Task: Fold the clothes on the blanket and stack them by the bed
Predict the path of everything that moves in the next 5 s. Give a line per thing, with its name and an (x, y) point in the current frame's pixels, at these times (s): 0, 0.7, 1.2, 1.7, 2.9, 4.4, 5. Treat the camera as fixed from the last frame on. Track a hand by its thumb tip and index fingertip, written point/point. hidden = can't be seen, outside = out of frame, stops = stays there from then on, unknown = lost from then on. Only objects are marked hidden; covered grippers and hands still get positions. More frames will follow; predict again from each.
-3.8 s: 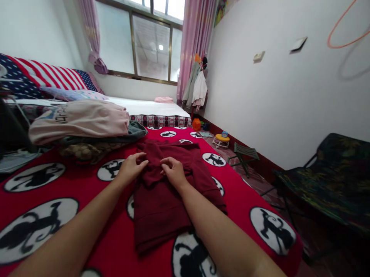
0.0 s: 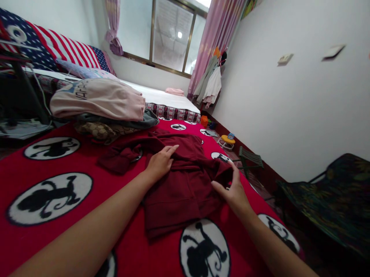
maroon zip-up sweatshirt: (178, 178) (174, 177) (174, 175) (176, 179) (174, 177) (166, 176) (167, 171)
left hand: (171, 159)/(178, 146) (156, 150)/(161, 151) (156, 151)/(160, 152) (173, 152)/(171, 155) (166, 148)/(169, 144) (124, 150)/(110, 151) (65, 124)/(56, 124)
right hand: (214, 181)/(226, 163) (218, 194)/(215, 192) (201, 206)/(200, 182) (199, 174)/(199, 179) (190, 143)/(192, 139) (172, 152)/(170, 144) (184, 142)/(181, 141)

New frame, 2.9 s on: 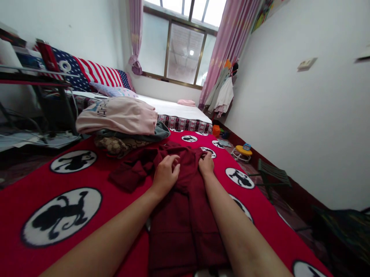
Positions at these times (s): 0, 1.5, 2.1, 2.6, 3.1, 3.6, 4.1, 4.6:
maroon zip-up sweatshirt: (184, 196) (176, 194) (177, 190) (185, 200) (188, 197) (182, 198) (183, 199) (189, 198)
left hand: (177, 164)/(180, 159) (135, 164)/(122, 165) (84, 141)/(78, 141) (192, 105)/(200, 92) (176, 181)/(174, 171) (170, 179)/(176, 178) (175, 184)/(177, 185) (180, 187)/(179, 184)
right hand: (202, 157)/(204, 152) (182, 167)/(181, 158) (195, 157)/(192, 155) (221, 144)/(204, 141) (212, 156)/(212, 156) (186, 155)/(183, 151) (167, 143)/(168, 144) (173, 151)/(173, 148)

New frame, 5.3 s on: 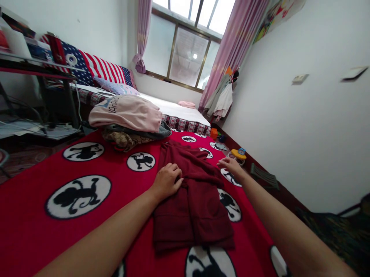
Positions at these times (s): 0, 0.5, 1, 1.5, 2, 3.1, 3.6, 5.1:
maroon zip-up sweatshirt: (190, 191) (191, 191) (190, 191) (189, 192) (184, 191) (188, 192) (189, 155) (185, 169)
left hand: (182, 179)/(181, 178) (183, 179)/(181, 180) (184, 177)/(185, 175) (173, 161)/(175, 159) (180, 171)/(181, 164) (160, 223)/(175, 222) (176, 136)/(173, 130) (153, 172)/(147, 175)
right hand: (218, 162)/(217, 164) (209, 160)/(207, 161) (212, 172)/(218, 172) (211, 140)/(209, 144) (184, 170)/(182, 166) (210, 205)/(200, 200) (214, 156)/(215, 150) (216, 185)/(217, 191)

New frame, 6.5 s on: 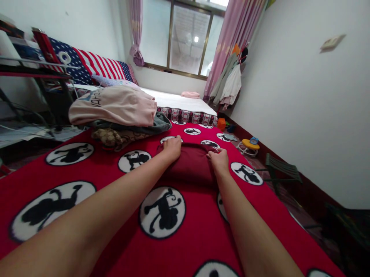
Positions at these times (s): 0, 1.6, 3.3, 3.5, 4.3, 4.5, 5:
maroon zip-up sweatshirt: (192, 163) (182, 164) (215, 165) (215, 165) (211, 168) (209, 173) (214, 175)
left hand: (178, 145)/(178, 141) (144, 179)/(149, 164) (148, 161)/(151, 159) (148, 161)/(151, 159) (183, 163)/(179, 161) (183, 168)/(172, 154) (171, 161)/(174, 157)

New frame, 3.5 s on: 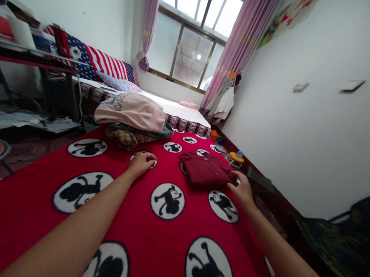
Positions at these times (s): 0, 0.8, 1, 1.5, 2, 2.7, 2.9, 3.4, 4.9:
maroon zip-up sweatshirt: (208, 171) (206, 172) (205, 175) (208, 177) (209, 180) (204, 181) (205, 181) (203, 165) hidden
left hand: (155, 162)/(156, 161) (186, 166)/(181, 164) (185, 170)/(176, 159) (175, 164)/(176, 161) (177, 160)/(178, 160) (188, 175)/(179, 159) (189, 179)/(181, 159) (207, 174)/(204, 163) (175, 167)/(178, 170)

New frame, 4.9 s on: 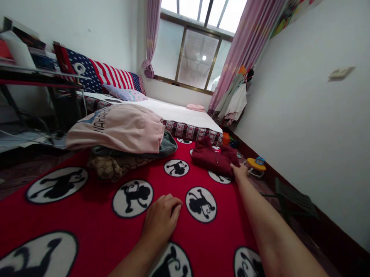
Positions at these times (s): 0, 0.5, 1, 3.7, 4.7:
pale pink printed hoodie: (119, 129) (119, 129) (119, 129) (181, 263) (225, 227)
left hand: (177, 205)/(182, 208) (178, 205)/(182, 207) (178, 205)/(182, 206) (172, 244)/(171, 219) (145, 214)/(158, 202)

